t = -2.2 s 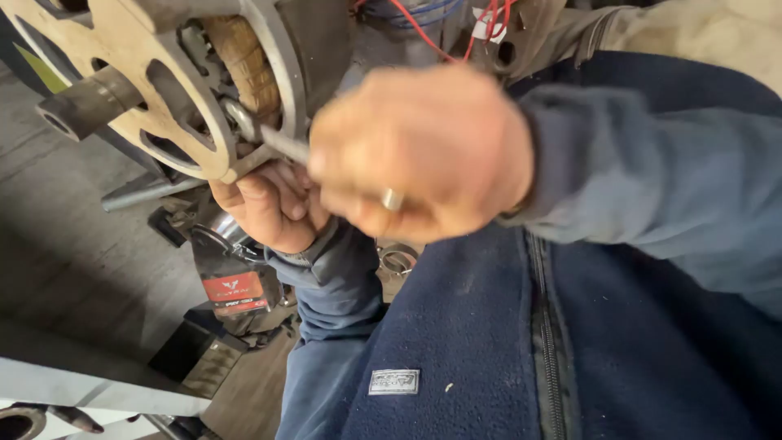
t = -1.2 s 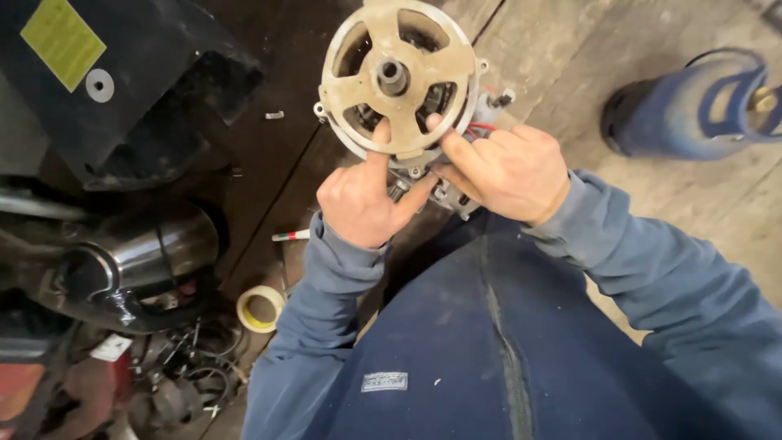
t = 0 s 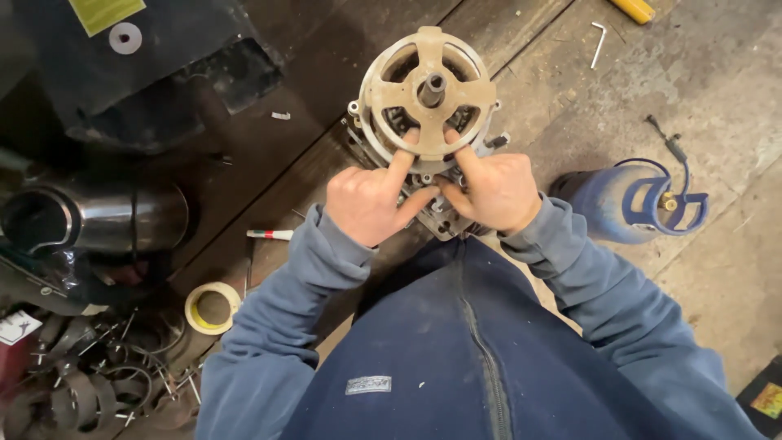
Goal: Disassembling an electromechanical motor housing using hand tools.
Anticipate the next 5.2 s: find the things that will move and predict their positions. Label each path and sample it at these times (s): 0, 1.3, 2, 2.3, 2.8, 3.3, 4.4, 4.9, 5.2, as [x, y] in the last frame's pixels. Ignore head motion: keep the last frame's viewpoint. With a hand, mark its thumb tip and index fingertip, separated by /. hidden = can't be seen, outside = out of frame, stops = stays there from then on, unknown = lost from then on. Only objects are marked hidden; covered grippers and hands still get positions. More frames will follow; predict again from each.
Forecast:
silver combination wrench: hidden hidden [509, 55] [503, 57] [515, 63] [524, 80] [546, 164] [646, 200] [596, 235]
round four-spoke motor end cover: [430, 94] [430, 93] [427, 95] [428, 95] [431, 97] [433, 94] [456, 130] [462, 114] [462, 114]
left hand: [436, 190]/[412, 127] [445, 186]/[418, 143] [396, 96]/[384, 62] [392, 82]/[387, 64] [383, 76]/[383, 69] [384, 132]/[373, 72] [405, 118]/[405, 96] [391, 141]/[378, 95] [404, 181]/[380, 145]
right hand: [444, 183]/[448, 124] [439, 186]/[449, 161] [471, 52]/[476, 72] [464, 56]/[477, 76] [477, 58]/[481, 80] [488, 77]/[485, 92] [532, 164]/[514, 141] [648, 192]/[611, 166] [618, 212]/[596, 229]

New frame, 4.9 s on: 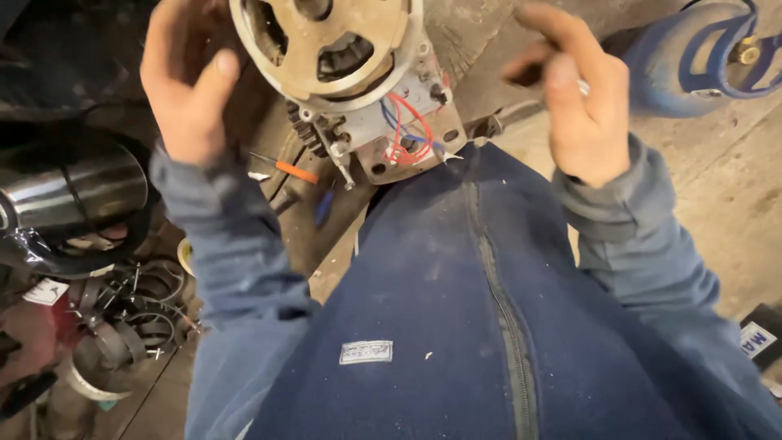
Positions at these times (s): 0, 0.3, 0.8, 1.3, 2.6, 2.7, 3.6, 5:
silver combination wrench: [582, 87] [581, 132] [540, 100] [536, 116] [537, 108] [546, 102] outside outside
round four-spoke motor end cover: [320, 15] [320, 15] [320, 15] [320, 15] [320, 15] [320, 15] outside outside
left hand: [239, 61]/outside [259, 115]/[241, 67] [396, 125]/[289, 147] [395, 151]/[324, 151] [390, 160]/[322, 153] [390, 158]/[320, 149] [424, 71]/[380, 51] [388, 47]/[385, 41]
right hand: [575, 76]/[537, 38] [610, 94]/[585, 121] [555, 82]/[555, 94] [531, 108]/[535, 113] [534, 114]/[524, 107] [538, 109]/[534, 105] outside outside

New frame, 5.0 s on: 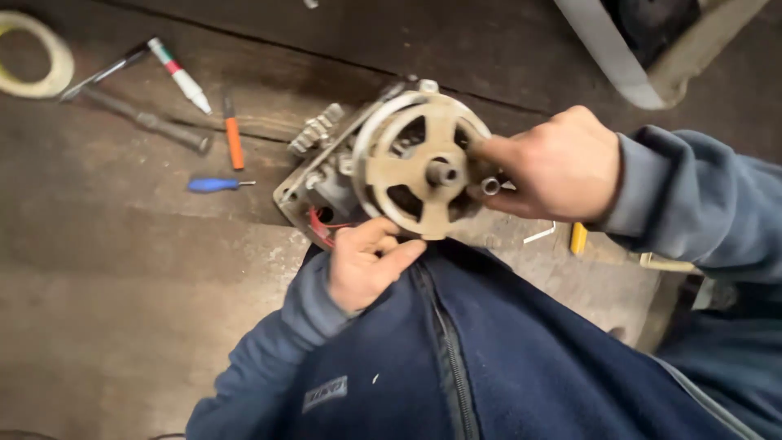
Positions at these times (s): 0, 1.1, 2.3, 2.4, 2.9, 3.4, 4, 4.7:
silver combination wrench: [492, 186] [513, 170] stops
yellow-handled hammer: [579, 232] [586, 180] [520, 218] [530, 220] [523, 244] [477, 279] [479, 288] [531, 78]
round four-spoke motor end cover: [435, 171] [417, 161] [431, 163] [431, 163] [429, 164] [438, 163] stops
left hand: [417, 248]/[416, 237] [412, 250]/[414, 225] [417, 259]/[420, 214] [416, 260]/[420, 212] [402, 260]/[413, 224] [415, 260]/[429, 223] [414, 262]/[428, 220] [410, 265]/[423, 219]
right hand: [490, 196]/[504, 168] [571, 168]/[587, 176] [492, 211]/[502, 209] [498, 212]/[505, 214] [496, 242]/[517, 239] [453, 278]/[459, 275] [454, 287]/[443, 275] [499, 82]/[514, 89]

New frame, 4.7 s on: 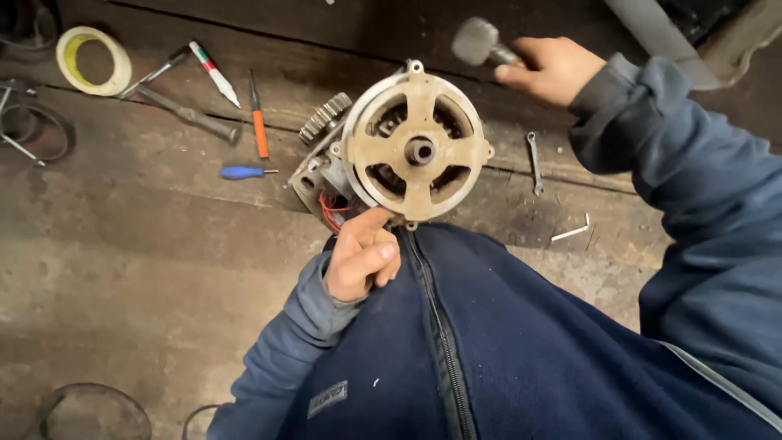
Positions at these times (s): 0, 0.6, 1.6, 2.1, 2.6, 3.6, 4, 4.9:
silver combination wrench: [535, 164] [535, 164] [535, 164] hidden hidden [466, 266] [439, 181] [496, 232]
yellow-handled hammer: [517, 61] [496, 42] [499, 202] [515, 202] stops
round four-spoke motor end cover: [419, 149] [418, 154] [409, 154] [418, 172] [418, 172] [418, 172] [418, 172] [409, 183]
left hand: [389, 248]/[412, 206] [388, 252]/[413, 214] [368, 281]/[389, 217] [387, 316]/[400, 287] [425, 335]/[439, 299] [382, 287]/[365, 295] [347, 250]/[362, 224] [315, 241]/[337, 209]
right hand: [504, 70]/[523, 76] [480, 68]/[479, 55] [493, 210]/[501, 204] unknown

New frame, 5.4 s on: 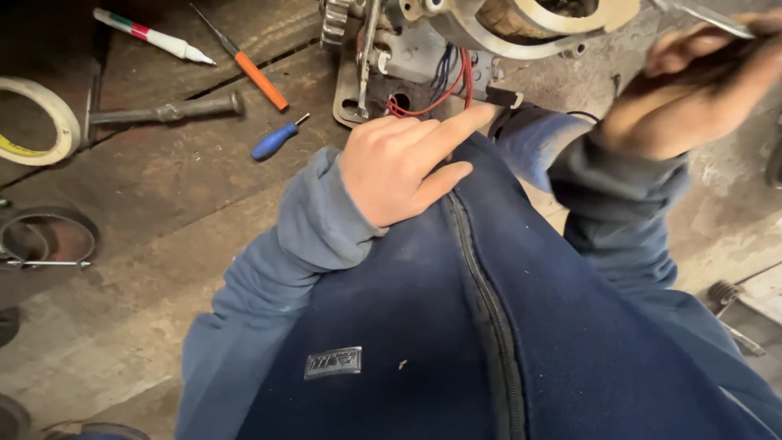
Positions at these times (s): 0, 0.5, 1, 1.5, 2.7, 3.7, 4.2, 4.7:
silver combination wrench: [715, 18] outside outside stops
round four-spoke motor end cover: [574, 10] outside outside outside outside outside outside outside
left hand: [465, 171]/[484, 105] [562, 95]/[561, 5] [586, 54]/outside [572, 59]/outside [634, 30]/outside [634, 20]/outside [619, 39]/[564, 7] [629, 25]/[542, 7]
right hand: [780, 54]/[742, 38] outside [637, 18]/outside [610, 41]/outside [602, 9]/outside [598, 16]/outside [596, 29]/outside [609, 19]/outside

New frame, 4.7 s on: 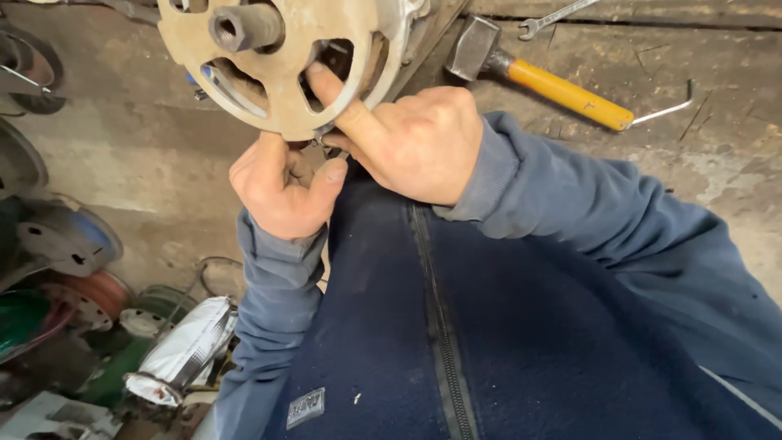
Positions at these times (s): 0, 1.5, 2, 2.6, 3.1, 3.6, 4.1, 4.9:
round four-spoke motor end cover: [269, 31] [264, 37] [258, 32] [261, 33] [253, 37] [244, 27] [257, 35] [244, 45]
left hand: [349, 157]/[300, 102] [340, 159]/[294, 100] [344, 161]/[291, 105] [346, 158]/[297, 108] [335, 165]/[288, 91] [342, 166]/[290, 110] [350, 175]/[285, 88] [295, 158]/[248, 91]
right hand: [334, 143]/[314, 70] [335, 142]/[313, 73] [332, 138]/[308, 70] [333, 138]/[309, 72] [327, 143]/[302, 86] [323, 145]/[307, 71] [326, 145]/[306, 86] [319, 149]/[313, 90]

